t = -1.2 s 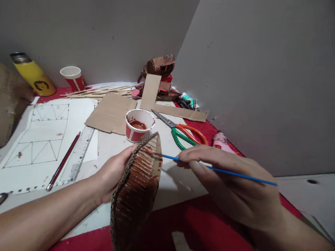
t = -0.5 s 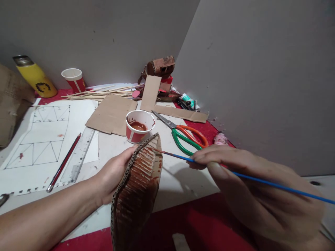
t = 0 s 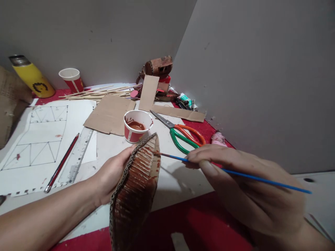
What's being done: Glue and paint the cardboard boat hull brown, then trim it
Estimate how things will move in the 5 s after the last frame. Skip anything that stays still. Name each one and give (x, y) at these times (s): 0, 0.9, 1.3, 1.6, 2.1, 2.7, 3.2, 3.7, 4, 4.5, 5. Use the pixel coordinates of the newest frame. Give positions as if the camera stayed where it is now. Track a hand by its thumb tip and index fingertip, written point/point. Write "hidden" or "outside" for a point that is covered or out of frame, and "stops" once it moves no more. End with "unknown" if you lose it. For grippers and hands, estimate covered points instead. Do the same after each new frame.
thin blue paintbrush: (219, 169) (213, 170) (210, 167) (209, 167) (215, 169) (217, 171) (194, 170) (205, 154) (192, 163) (204, 159) (197, 162)
right hand: (201, 165)/(193, 165) (201, 168)/(192, 171) (201, 167)/(187, 166) (198, 169)/(187, 167) (202, 168)/(188, 164) (202, 170)/(192, 167) (189, 172)/(177, 169) (189, 158)/(180, 152) (187, 166)/(178, 161) (189, 163)/(179, 159) (192, 163)/(182, 161)

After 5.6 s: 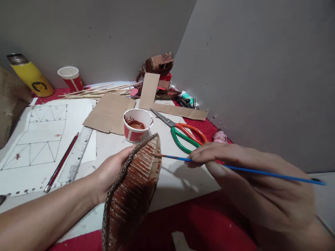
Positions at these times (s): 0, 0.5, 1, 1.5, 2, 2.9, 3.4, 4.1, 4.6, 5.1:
thin blue paintbrush: (225, 167) (235, 175) (233, 172) (218, 167) (235, 170) (223, 166) (234, 166) (223, 161) (222, 154) (222, 160)
right hand: (209, 165)/(198, 164) (210, 167)/(200, 171) (210, 168)/(199, 166) (204, 167)/(195, 165) (210, 167)/(199, 164) (207, 167)/(195, 164) (209, 163)/(197, 159) (206, 160)/(195, 157) (207, 152)/(198, 149) (205, 156)/(193, 154)

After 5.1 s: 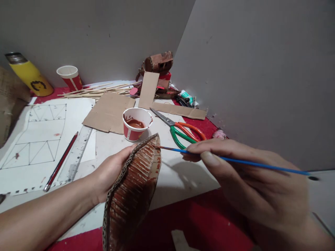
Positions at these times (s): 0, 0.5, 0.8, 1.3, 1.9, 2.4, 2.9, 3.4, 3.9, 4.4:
thin blue paintbrush: (220, 158) (220, 159) (221, 155) (222, 161) (228, 162) (228, 156) (221, 170) (227, 172) (218, 176) (225, 133)
right hand: (203, 154)/(192, 152) (203, 155)/(192, 151) (205, 155)/(193, 151) (207, 160)/(195, 156) (205, 157)/(197, 157) (204, 155)/(197, 155) (199, 165)/(190, 168) (198, 165)/(190, 172) (194, 169)/(188, 176) (206, 139)/(198, 136)

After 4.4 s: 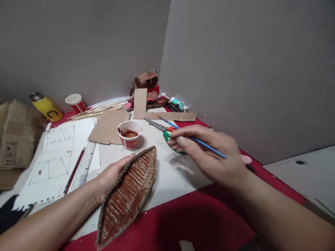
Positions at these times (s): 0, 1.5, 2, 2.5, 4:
brown cardboard boat hull: (128, 195) (158, 166) hidden hidden (124, 190)
thin blue paintbrush: (187, 135) hidden hidden hidden (147, 127)
left hand: (137, 157)/(148, 166) (170, 194)/(168, 171) (151, 238)/outside outside outside

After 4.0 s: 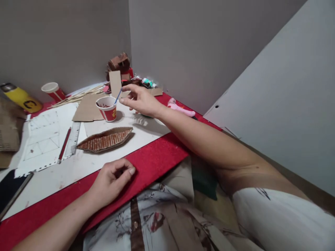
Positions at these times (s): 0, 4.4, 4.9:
left hand: (134, 168)/(133, 175) (138, 184)/(146, 166) (138, 188)/(144, 169)

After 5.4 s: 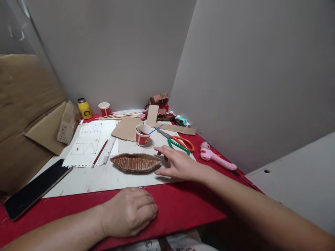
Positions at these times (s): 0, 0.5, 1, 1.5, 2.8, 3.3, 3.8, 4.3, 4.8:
left hand: (154, 215)/(161, 213) (154, 211)/(158, 208) (153, 210)/(156, 206) (156, 211)/(153, 205) (152, 196)/(154, 201) (150, 194)/(149, 204) (150, 195)/(148, 204) (151, 196)/(150, 198) (129, 179)/(139, 167)
right hand: (157, 172)/(152, 150) (161, 174)/(153, 148) (163, 172)/(154, 148) (164, 171)/(155, 149) (150, 172)/(144, 147) (153, 163)/(148, 146) (155, 155)/(150, 152) (157, 156)/(152, 155) (147, 177)/(144, 145)

